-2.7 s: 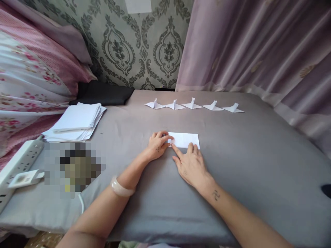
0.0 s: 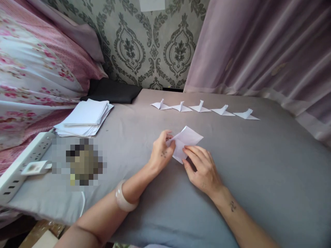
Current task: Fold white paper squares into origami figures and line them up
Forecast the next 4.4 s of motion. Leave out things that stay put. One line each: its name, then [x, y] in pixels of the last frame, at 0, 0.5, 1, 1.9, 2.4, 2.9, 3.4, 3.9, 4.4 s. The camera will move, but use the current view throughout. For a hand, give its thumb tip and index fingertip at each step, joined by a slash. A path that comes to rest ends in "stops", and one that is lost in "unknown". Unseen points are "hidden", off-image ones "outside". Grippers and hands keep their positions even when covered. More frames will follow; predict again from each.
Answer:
white paper square: [185, 143] [174, 140] [172, 139] [172, 138] [173, 136] stops
left hand: [173, 142]/[173, 134] [171, 140]/[165, 134] [181, 155]/[178, 154] [182, 149]/[179, 152] [184, 145]/[179, 150] [184, 145]/[179, 150] [183, 145]/[179, 151] [183, 146]/[179, 151] [177, 147]/[177, 146]
right hand: [187, 160]/[184, 150] [195, 156]/[190, 150] [193, 156]/[190, 146] [193, 153]/[190, 152] [199, 154]/[191, 151] [193, 149]/[191, 151] [193, 149]/[192, 152] [202, 145]/[198, 143] [189, 155]/[182, 149]

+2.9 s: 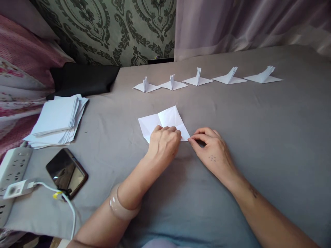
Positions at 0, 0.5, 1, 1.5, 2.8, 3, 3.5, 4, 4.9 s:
white paper square: [162, 126] [162, 126] [163, 126] [164, 125] [170, 128] [169, 128] [171, 129] [169, 127] [161, 137]
left hand: [179, 135]/[174, 143] [178, 136]/[174, 144] [178, 137]/[175, 144] [170, 141]/[170, 139] [165, 128]/[168, 128] [170, 128]/[172, 130] [167, 127]/[171, 129] [169, 139]/[167, 139] [148, 152]/[152, 152]
right hand: [192, 139]/[189, 141] [192, 139]/[191, 142] [203, 134]/[197, 131] [187, 148]/[178, 141] [174, 152]/[175, 138] [174, 153]/[175, 138] [173, 153]/[173, 139] [174, 153]/[175, 140] [183, 157]/[177, 149]

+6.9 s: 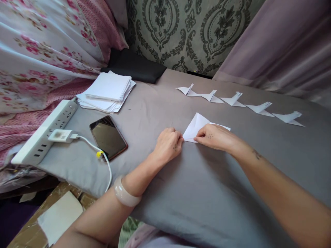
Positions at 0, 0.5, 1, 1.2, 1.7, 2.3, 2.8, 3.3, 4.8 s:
white paper square: [201, 127] [203, 126] [206, 133] [208, 133] [206, 133] [200, 134] stops
left hand: [181, 139]/[181, 141] [182, 139]/[186, 139] [186, 147]/[187, 149] [195, 150]/[193, 145] [198, 154]/[198, 142] [198, 153]/[198, 145] [189, 154]/[190, 143] [180, 147]/[183, 145] [183, 138]/[181, 140]
right hand: [198, 139]/[202, 146] [198, 139]/[199, 144] [215, 150]/[212, 148] [215, 149]/[210, 149] [213, 144]/[212, 146] [198, 139]/[202, 143] [195, 139]/[191, 142] [193, 139]/[189, 142] [189, 139]/[187, 139]

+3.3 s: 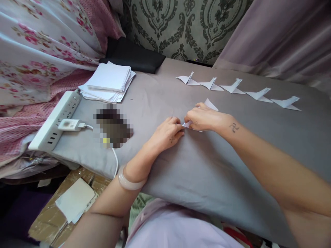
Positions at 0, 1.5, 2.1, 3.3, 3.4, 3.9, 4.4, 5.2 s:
left hand: [182, 132]/[185, 131] [184, 124]/[183, 127] [185, 125]/[183, 126] [183, 126]/[187, 125] [185, 126]/[185, 126] [184, 126]/[182, 126] [180, 132]/[180, 131] [178, 129]/[183, 127]
right hand: [194, 124]/[191, 128] [190, 125]/[188, 125] [196, 123]/[189, 123] [196, 137]/[195, 131] [196, 137]/[195, 131] [194, 137]/[195, 130] [185, 138]/[187, 126] [199, 140]/[201, 136]

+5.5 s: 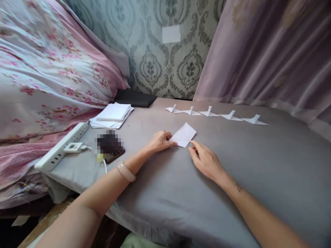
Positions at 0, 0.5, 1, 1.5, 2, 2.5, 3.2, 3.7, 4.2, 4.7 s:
white paper square: [183, 135] [194, 140] [195, 136] [185, 137] [184, 135] stops
left hand: [177, 143]/[173, 141] [210, 171]/[206, 159] [191, 150]/[196, 151] [192, 152]/[190, 153] [194, 148]/[191, 151] [192, 147]/[189, 152] [189, 147]/[189, 152] [189, 146]/[189, 152] [185, 146]/[188, 152] [187, 144]/[185, 147]
right hand: [191, 149]/[189, 144] [202, 145]/[198, 147] [211, 136]/[205, 133] [207, 153]/[199, 151] [208, 158]/[199, 158] [209, 159]/[200, 158] [209, 159]/[200, 157] [207, 159]/[199, 160] [209, 156]/[198, 154] [201, 159]/[192, 155]

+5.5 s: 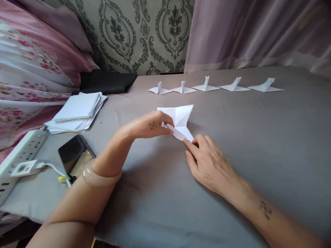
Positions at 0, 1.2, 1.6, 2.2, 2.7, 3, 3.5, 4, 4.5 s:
white paper square: [177, 123] [183, 123] [181, 123] [178, 122] [198, 135] [191, 130] [184, 130] [185, 130] [182, 128]
left hand: [173, 131]/[173, 132] [182, 131]/[182, 134] [178, 134]/[177, 134] [178, 134]/[178, 134] [182, 139]/[183, 138] [173, 149]/[178, 149] [155, 146]/[161, 147] [163, 146]/[165, 148] [164, 144]/[163, 148]
right hand: [189, 152]/[184, 140] [184, 150]/[181, 138] [186, 151]/[186, 145] [183, 149]/[181, 138] [221, 140]/[215, 127] [181, 158]/[181, 146] [178, 149]/[180, 155] [178, 144]/[181, 150] [178, 141]/[185, 148]

